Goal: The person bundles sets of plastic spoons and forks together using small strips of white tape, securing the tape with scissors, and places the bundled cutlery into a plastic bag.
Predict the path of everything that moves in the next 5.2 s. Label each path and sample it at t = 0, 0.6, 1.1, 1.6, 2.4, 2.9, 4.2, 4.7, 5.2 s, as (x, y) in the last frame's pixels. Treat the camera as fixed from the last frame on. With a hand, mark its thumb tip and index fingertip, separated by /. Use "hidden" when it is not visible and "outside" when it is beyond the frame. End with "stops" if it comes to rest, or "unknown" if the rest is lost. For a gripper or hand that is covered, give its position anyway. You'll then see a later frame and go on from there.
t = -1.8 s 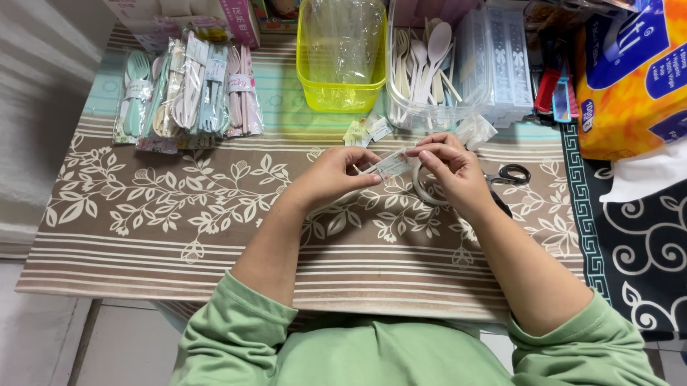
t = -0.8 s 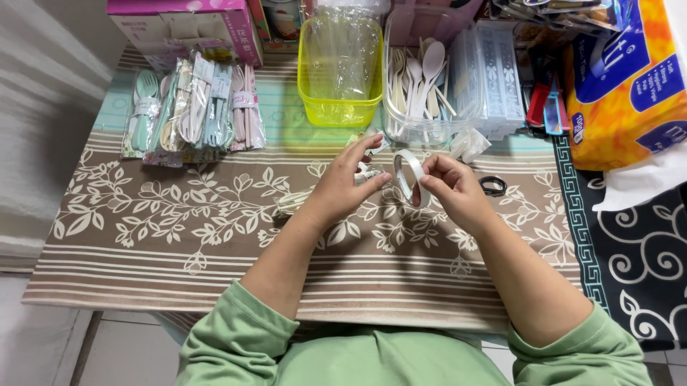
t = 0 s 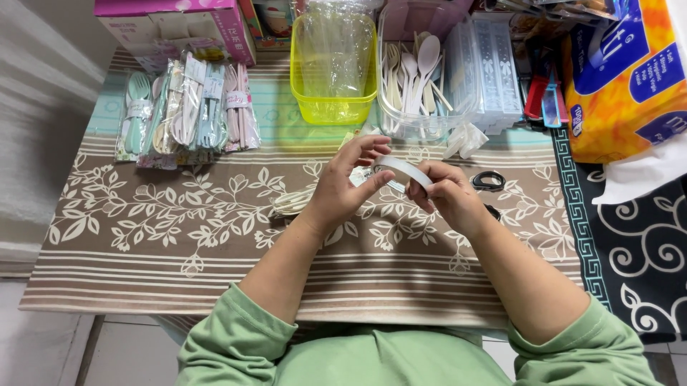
roll of white tape: (403, 175) (397, 182) (391, 185) (390, 190) (398, 167) (397, 165) (419, 190) (426, 205) (429, 207)
black-handled scissors: (480, 187) (480, 187) (480, 187) (480, 187) (480, 187) (480, 187) (476, 204) (471, 197) (465, 200)
left hand: (397, 174)/(390, 141) (399, 182)/(403, 170) (401, 186)/(402, 174) (399, 196)/(399, 185) (392, 175)/(386, 175) (390, 169)/(388, 169) (407, 166)/(404, 162) (409, 182)/(418, 185) (413, 183)/(418, 186)
right hand: (428, 191)/(410, 189) (425, 191)/(406, 194) (407, 187)/(396, 199) (403, 195)/(403, 204) (395, 187)/(388, 177) (392, 187)/(389, 180) (497, 217)/(497, 206) (484, 221)/(483, 189) (477, 218)/(483, 203)

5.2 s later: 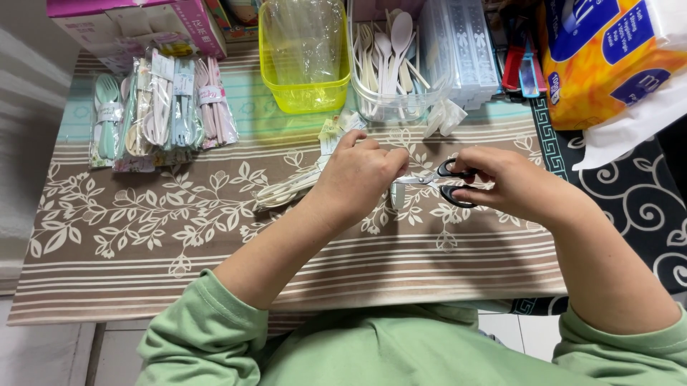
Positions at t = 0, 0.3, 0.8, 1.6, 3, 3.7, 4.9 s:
roll of white tape: (397, 191) (398, 187) (412, 191) stops
black-handled scissors: (435, 180) (440, 180) (477, 173) (482, 186) stops
bagged cream cutlery set: (293, 188) (293, 188) (293, 188) (293, 188) (360, 158) stops
left hand: (388, 167)/(394, 170) (401, 157)/(398, 164) (382, 159)/(388, 161) (382, 176)/(390, 156) (358, 125)/(358, 111) (362, 125)/(362, 111) (356, 131)/(356, 119)
right hand: (455, 198)/(461, 182) (462, 194)/(469, 184) (487, 195)/(490, 176) (401, 159)/(402, 159) (373, 135)/(389, 72) (387, 120)/(406, 66) (385, 122)/(392, 104)

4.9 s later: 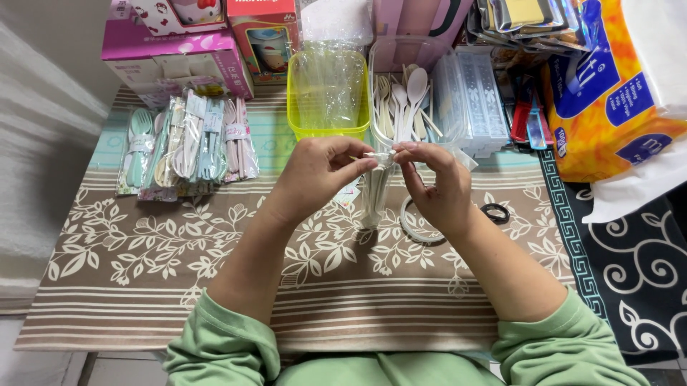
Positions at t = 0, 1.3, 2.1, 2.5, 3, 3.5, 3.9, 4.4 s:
bagged cream cutlery set: (376, 189) (374, 185) (377, 187) (375, 187) (375, 186) (378, 186) (378, 192) (369, 165)
left hand: (373, 164)/(373, 154) (380, 162)/(375, 157) (389, 168)/(382, 164) (378, 161)/(374, 158) (378, 160)/(374, 158) (376, 158)/(379, 149) (374, 157)/(378, 150) (350, 132)/(348, 132)
right hand: (399, 157)/(407, 142) (391, 155)/(387, 155) (393, 155)/(391, 158) (384, 159)/(381, 151) (388, 160)/(385, 152) (400, 150)/(390, 144) (382, 163)/(382, 155) (363, 197)/(384, 169)

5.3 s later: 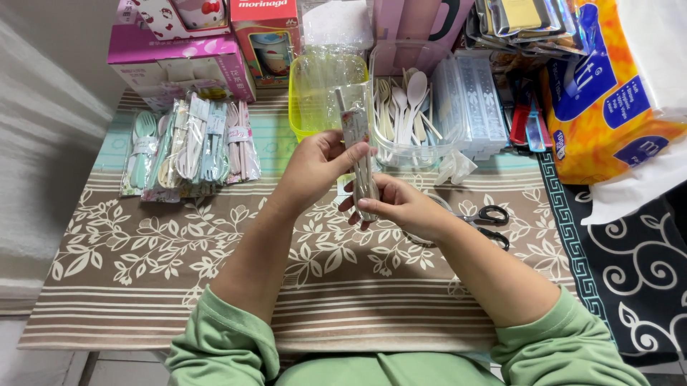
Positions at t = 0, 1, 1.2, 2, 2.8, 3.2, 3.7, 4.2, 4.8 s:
bagged cream cutlery set: (359, 153) (426, 134) (428, 134) (358, 134) (344, 116) (203, 93) (190, 128) (195, 116) (188, 131)
left hand: (370, 144)/(367, 135) (373, 170)/(373, 148) (371, 172)/(373, 152) (339, 116)/(333, 97) (354, 152)/(348, 135) (202, 125)/(183, 90) (179, 142)/(179, 130) (208, 120)/(197, 102) (310, 78)/(294, 57)
right hand: (361, 203)/(350, 193) (489, 98)/(486, 91) (491, 98)/(488, 90) (372, 199)/(367, 176) (373, 190)/(375, 157) (371, 188)/(374, 157) (370, 189)/(372, 160) (412, 147)/(411, 129) (481, 118)/(482, 105)

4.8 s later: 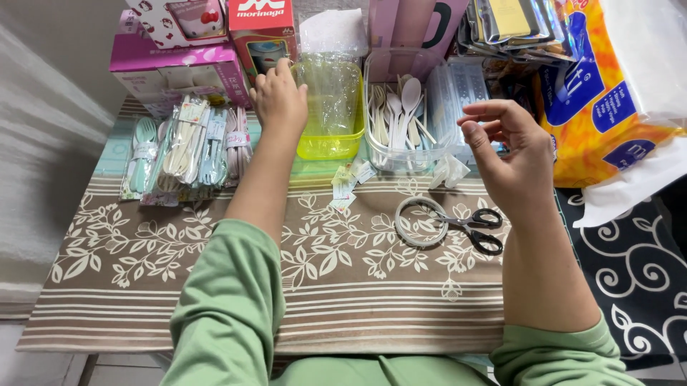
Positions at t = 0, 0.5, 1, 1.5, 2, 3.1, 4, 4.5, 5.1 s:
empty clear plastic sleeve: (309, 91) (303, 60) (305, 181) (300, 226) (305, 204) hidden hidden (296, 201) (296, 201)
pale pink plastic spoon: hidden hidden hidden hidden hidden hidden (411, 68) (369, 219) (363, 216)
pale pink plastic fork: hidden hidden hidden hidden hidden hidden (404, 71) (375, 206) (374, 215)
pale pink plastic spoon: (407, 112) (407, 112) (407, 112) (407, 112) (407, 112) (406, 98) (418, 71) (381, 198) (372, 196)
small white tissue: (450, 170) (450, 170) (450, 170) (450, 170) (441, 170) (435, 184) stops
left hand: (305, 87)/(289, 67) (292, 51)/(289, 55) (312, 156)/(309, 155) (304, 192)/(293, 162) (342, 196)/(333, 172) (342, 199)/(336, 180) (340, 192)/(335, 168) (375, 215)/(369, 197) (366, 201)/(362, 194)
right hand: (466, 126)/(466, 114) (450, 137)/(450, 126) (454, 132)/(459, 118) (431, 175)/(467, 163) (427, 182)/(452, 159) (409, 103)/(411, 103) (418, 95)/(420, 79) (380, 215)/(377, 205) (381, 209)/(384, 200)

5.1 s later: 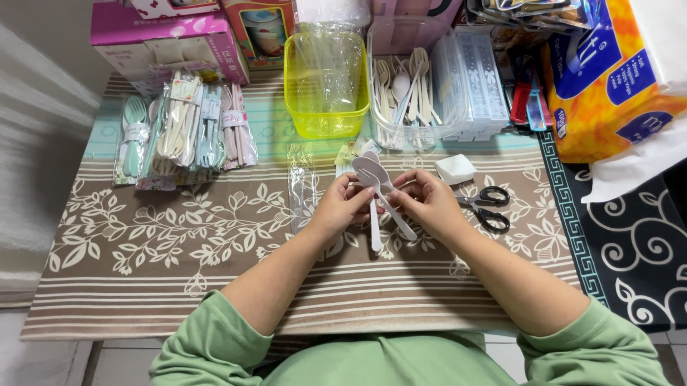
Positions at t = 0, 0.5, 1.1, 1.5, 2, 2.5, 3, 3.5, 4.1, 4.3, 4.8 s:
empty clear plastic sleeve: (303, 188) (303, 188) (303, 188) (303, 188) (303, 188) (303, 188) (303, 188) (303, 188) (303, 188) (303, 188) (309, 210)
pale pink plastic spoon: (372, 204) (374, 205) (374, 210) (373, 216) (382, 220) stops
pale pink plastic fork: (386, 204) (388, 208) (385, 206) (386, 212) (406, 221) stops
pale pink plastic spoon: (381, 182) (438, 76) (412, 100) stops
pale pink plastic chopsticks: hidden hidden hidden hidden (441, 25) (399, 64) (417, 83) (445, 111) (397, 212) stops
left hand: (375, 188)/(370, 180) (372, 190)/(367, 187) (369, 192)/(369, 192) (372, 195)/(368, 199) (374, 205)/(371, 194) (373, 208)/(368, 183) (373, 209)/(366, 179) (368, 202)/(358, 170) (366, 200)/(362, 180) (350, 186)/(350, 172) (311, 164)/(308, 157)
right hand: (392, 196)/(394, 186) (449, 99)/(437, 89) (444, 86)/(416, 74) (413, 93)/(417, 97) (434, 41)/(440, 26) (397, 92)/(408, 70) (396, 120)/(401, 119) (442, 124)/(423, 94) (429, 198)/(418, 168) (463, 172)/(455, 167) (465, 193)/(461, 178)

